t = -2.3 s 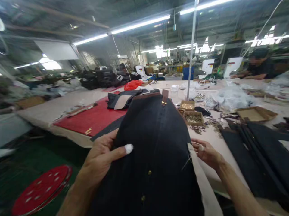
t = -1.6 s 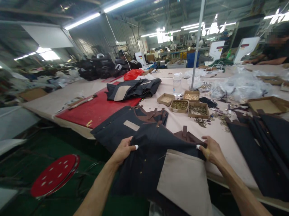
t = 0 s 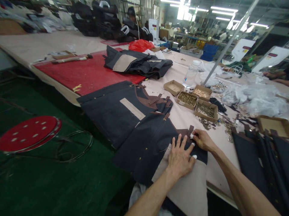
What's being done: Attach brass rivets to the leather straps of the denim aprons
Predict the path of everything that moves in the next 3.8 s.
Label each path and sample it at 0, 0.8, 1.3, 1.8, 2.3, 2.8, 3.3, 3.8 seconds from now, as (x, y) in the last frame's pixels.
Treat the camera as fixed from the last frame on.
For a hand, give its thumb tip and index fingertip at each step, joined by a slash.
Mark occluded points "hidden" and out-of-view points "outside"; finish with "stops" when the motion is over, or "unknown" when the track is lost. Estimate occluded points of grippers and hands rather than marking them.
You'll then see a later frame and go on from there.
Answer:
right hand: (194, 137)/(192, 137) (190, 136)/(195, 134) (212, 130)/(212, 130) (210, 131)/(211, 132) (202, 133)/(201, 134) (192, 138)/(191, 138) (190, 135)/(192, 135) (189, 128)/(190, 125)

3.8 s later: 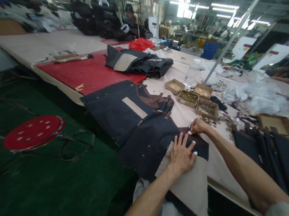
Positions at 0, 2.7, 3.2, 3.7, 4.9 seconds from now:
dark denim apron with beige pocket and leather straps: (282, 156) outside outside outside (177, 161)
right hand: (190, 126)/(191, 124) outside outside outside (209, 139)/(209, 136)

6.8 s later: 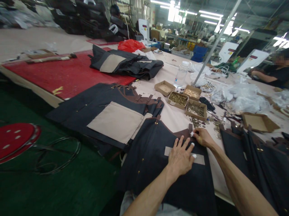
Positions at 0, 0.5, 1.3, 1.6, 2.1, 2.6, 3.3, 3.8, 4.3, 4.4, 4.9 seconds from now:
dark denim apron with beige pocket and leather straps: (168, 165) (168, 165) (168, 165) (168, 165) (168, 165) (168, 165) (168, 165) (168, 165) (168, 168) (166, 171) (161, 198)
left hand: (195, 157)/(195, 145) (195, 156)/(194, 145) (194, 157)/(193, 145) (194, 157)/(194, 146) (194, 158)/(194, 146) (194, 157)/(193, 146) (194, 156)/(192, 145) (194, 158)/(193, 147) (191, 162)/(187, 152) (197, 172)/(188, 157) outside/(194, 201)

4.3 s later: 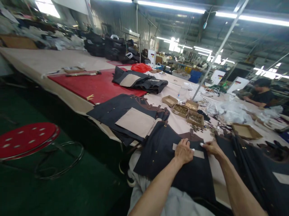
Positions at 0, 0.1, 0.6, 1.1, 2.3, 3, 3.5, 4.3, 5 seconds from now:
dark denim apron with beige pocket and leather straps: (175, 159) (174, 161) (176, 160) (155, 146) (160, 148) stops
left hand: (193, 150)/(190, 144) (198, 155)/(191, 147) (193, 153)/(196, 143) (147, 126)/(150, 118) (183, 140)/(182, 131) (182, 139)/(182, 132) (182, 139)/(181, 132) stops
right hand: (201, 146)/(204, 148) (201, 148)/(203, 148) (202, 137)/(198, 135) (186, 143)/(188, 140) (198, 133)/(197, 133) (183, 131)/(182, 131) (182, 130)/(182, 131) (181, 131)/(183, 129) (197, 132)/(197, 132)

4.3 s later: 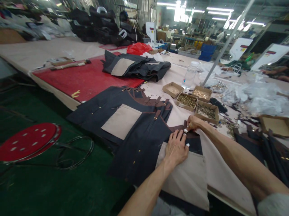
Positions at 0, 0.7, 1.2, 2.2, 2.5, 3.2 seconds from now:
right hand: (187, 132)/(189, 129) (209, 132)/(208, 132) (207, 132)/(207, 133) (188, 133)/(188, 133) (187, 132)/(187, 132) (182, 132)/(188, 130)

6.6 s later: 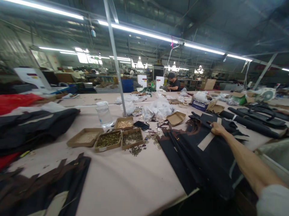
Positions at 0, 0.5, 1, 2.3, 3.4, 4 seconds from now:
dark denim apron with chalk line and leather straps: (214, 153) (222, 195) outside outside stops
right hand: (213, 130)/(211, 127) (186, 172)/(182, 157) (145, 212)/(140, 198) (142, 164)/(142, 166) (135, 176)/(136, 178) (134, 178)/(135, 173)

